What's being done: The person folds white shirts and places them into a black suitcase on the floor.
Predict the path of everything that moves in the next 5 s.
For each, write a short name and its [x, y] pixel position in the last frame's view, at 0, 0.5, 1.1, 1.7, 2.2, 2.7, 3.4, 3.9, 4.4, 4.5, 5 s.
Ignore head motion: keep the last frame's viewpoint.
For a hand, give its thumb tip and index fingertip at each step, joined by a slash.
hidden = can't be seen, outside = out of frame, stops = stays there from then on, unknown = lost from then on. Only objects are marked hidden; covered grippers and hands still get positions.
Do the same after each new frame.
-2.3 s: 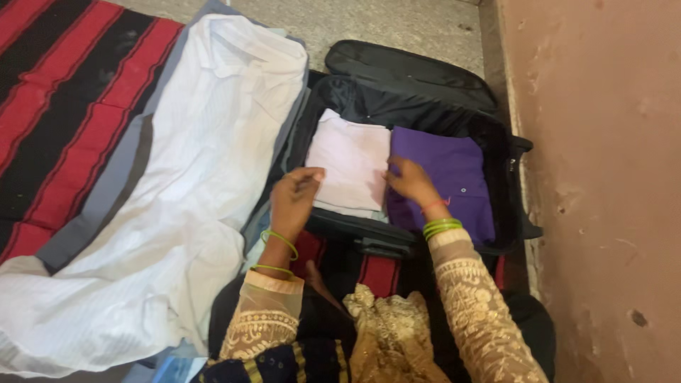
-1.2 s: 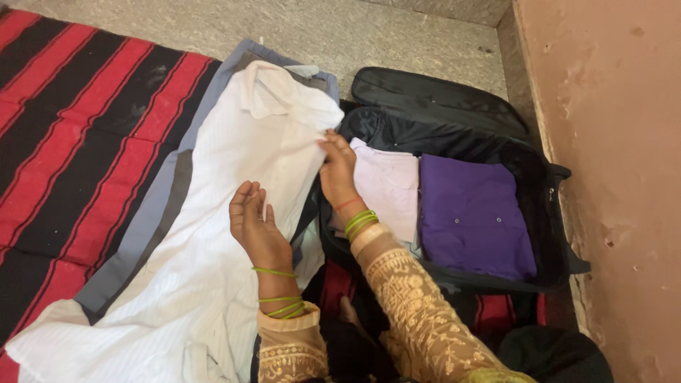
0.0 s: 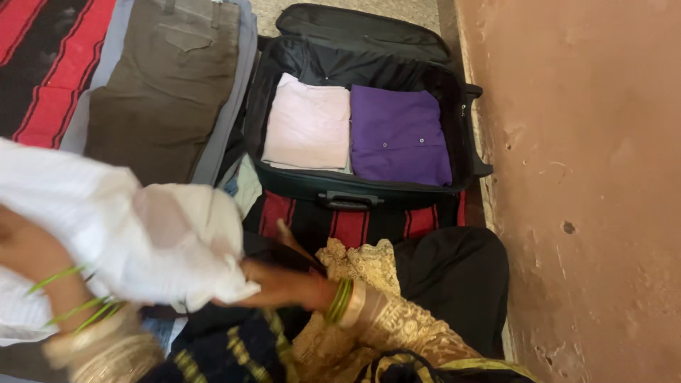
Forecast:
white striped button-up shirt: [122, 236] [414, 318] [360, 220] [309, 232] [352, 225] [357, 245] [353, 234] [352, 232] [356, 214] [352, 225] [345, 226]
left hand: [77, 182]/[60, 181] [310, 319]/[311, 288] [284, 114]/[263, 84] [303, 335]/[317, 300] [334, 284]/[330, 279] [362, 209]/[364, 185] [321, 165]/[316, 165] [333, 158]/[308, 162] [323, 124]/[309, 118] [342, 145]/[329, 140] [343, 155]/[349, 154]
right hand: [237, 287]/[228, 269] [392, 202]/[392, 180] [503, 153]/[516, 131] [369, 275]/[371, 243] [464, 241]/[464, 213] [415, 178]/[431, 156] [428, 191]/[432, 181] [396, 161]/[402, 157] [400, 145]/[397, 135] [376, 159]/[371, 152] [347, 171]/[357, 165]

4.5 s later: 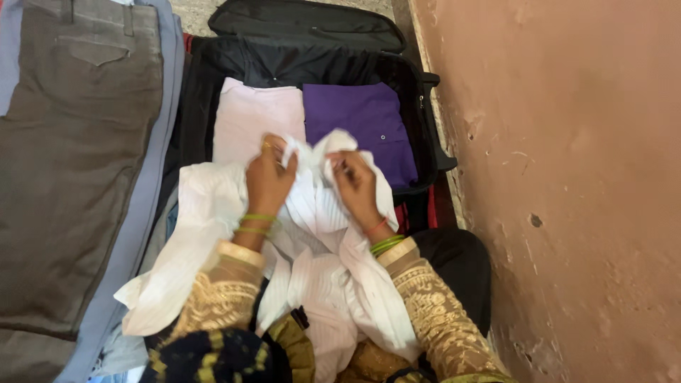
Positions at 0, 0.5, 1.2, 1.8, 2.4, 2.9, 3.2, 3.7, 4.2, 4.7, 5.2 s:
left hand: [297, 151]/[283, 147] [298, 161]/[304, 159] [307, 163]/[306, 158] [311, 164]/[307, 166] [320, 170]/[316, 171] [319, 170]/[318, 172] [315, 169]/[315, 171] [316, 173]/[318, 174] [313, 174]/[315, 175] [313, 174]/[318, 175] [313, 155]/[314, 158]
right hand: [333, 162]/[327, 155] [305, 176]/[316, 169] [321, 175]/[321, 171] [339, 164]/[346, 152] [329, 171]/[334, 165] [326, 178]/[326, 168] [332, 179]/[325, 169] [322, 181]/[324, 175] [322, 182]/[323, 172] [323, 181]/[320, 166] [333, 169]/[341, 153]

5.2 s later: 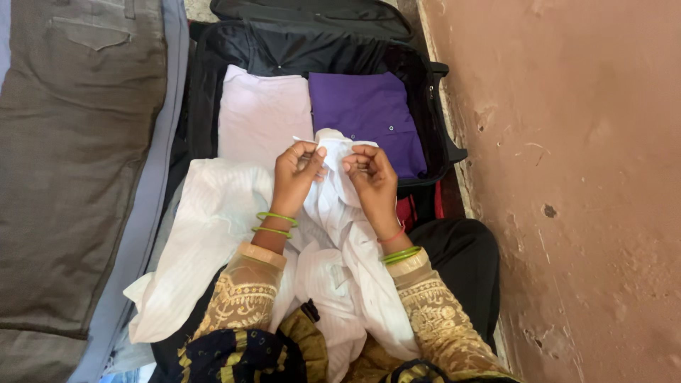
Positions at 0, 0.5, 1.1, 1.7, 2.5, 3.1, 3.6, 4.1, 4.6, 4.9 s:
left hand: [324, 150]/[324, 153] [333, 160]/[335, 152] [329, 173]/[326, 172] [337, 166]/[329, 172] [338, 170]/[337, 175] [334, 166]/[335, 173] [331, 160]/[332, 170] [325, 156]/[324, 144] [281, 177]/[280, 171] [245, 156]/[245, 155]
right hand: [344, 164]/[353, 148] [337, 183]/[343, 170] [351, 175]/[350, 170] [344, 173]/[347, 169] [348, 177]/[344, 171] [336, 178]/[341, 172] [345, 169]/[342, 166] [364, 186]/[373, 166] [377, 192]/[379, 182] [418, 185]/[397, 183]

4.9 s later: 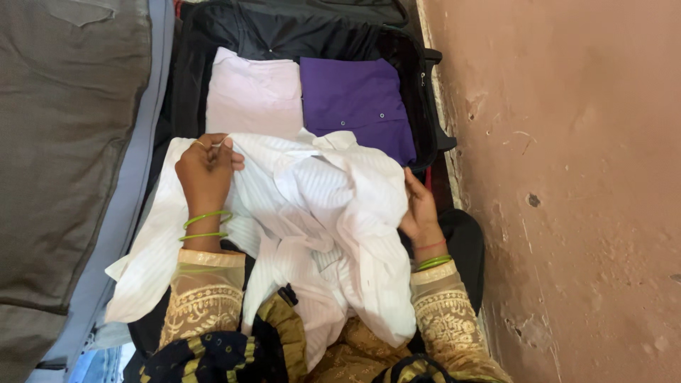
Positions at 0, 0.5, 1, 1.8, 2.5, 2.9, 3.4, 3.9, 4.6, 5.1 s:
white striped button-up shirt: [303, 216] [303, 210] [317, 219] [312, 219] [317, 223] [316, 223] [317, 224] [314, 224] [314, 223] [304, 218]
left hand: [230, 140]/[231, 139] [252, 146]/[246, 142] [309, 192]/[296, 195] [306, 186]/[306, 178] [318, 182]/[314, 180] [326, 177]/[319, 176] [326, 174]/[322, 173] [325, 171]/[323, 170] [321, 156]/[324, 160] [302, 142]/[302, 128]
right hand: [407, 173]/[386, 170] [419, 145]/[426, 129] [374, 200]/[376, 185] [359, 188]/[356, 176] [338, 179]/[339, 173] [334, 181]/[335, 177] [332, 177]/[330, 173] [333, 179]/[332, 173] [343, 165]/[339, 159] [368, 168]/[369, 164]

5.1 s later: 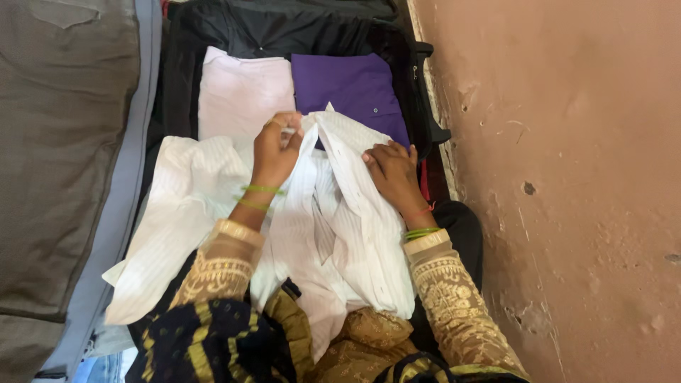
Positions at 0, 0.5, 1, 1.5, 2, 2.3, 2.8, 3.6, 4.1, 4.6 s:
white striped button-up shirt: [303, 207] [315, 207] [312, 205] [312, 207] [312, 208] [312, 207] [312, 207] [301, 205] [299, 171] [294, 179]
left hand: [300, 131]/[299, 117] [312, 160]/[308, 156] [318, 160]/[313, 163] [322, 160]/[318, 165] [322, 160]/[320, 165] [322, 161]/[321, 163] [319, 158]/[322, 161] [252, 164]/[254, 156] [235, 110]/[211, 62] [299, 275]/[306, 242]
right hand: [366, 156]/[367, 153] [336, 159]/[343, 151] [340, 163]/[338, 157] [329, 167]/[327, 163] [334, 168]/[329, 162] [327, 170]/[330, 164] [332, 166]/[328, 156] [385, 166]/[390, 147] [428, 109]/[437, 84] [371, 279]/[367, 220]

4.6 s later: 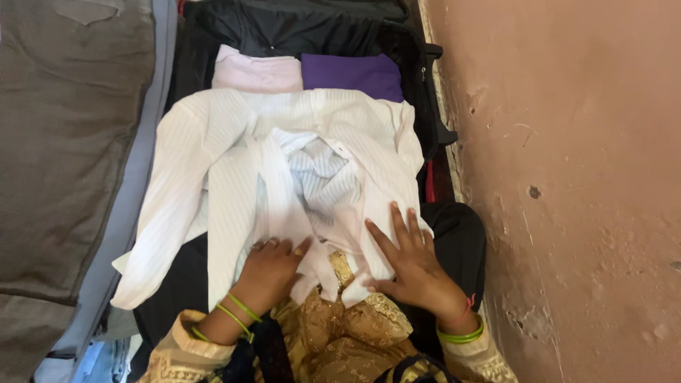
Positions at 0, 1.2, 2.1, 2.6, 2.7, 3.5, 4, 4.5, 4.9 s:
white striped button-up shirt: [298, 181] [323, 194] [318, 196] [319, 196] [319, 196] [320, 198] [320, 199] [317, 199] [308, 199]
left hand: [300, 277]/[308, 244] [326, 183]/[307, 160] [324, 184]/[323, 184] [324, 185]/[325, 188] [328, 187]/[328, 190] [330, 186]/[327, 187] [326, 180]/[329, 181] [323, 172]/[325, 177] [313, 144]/[308, 152]
right hand: [373, 283]/[369, 224] [340, 187]/[344, 167] [335, 189]/[336, 182] [338, 188]/[341, 185] [338, 189]/[340, 185] [342, 191]/[337, 183] [333, 185]/[334, 175] [335, 173]/[341, 159] [353, 173]/[356, 156]

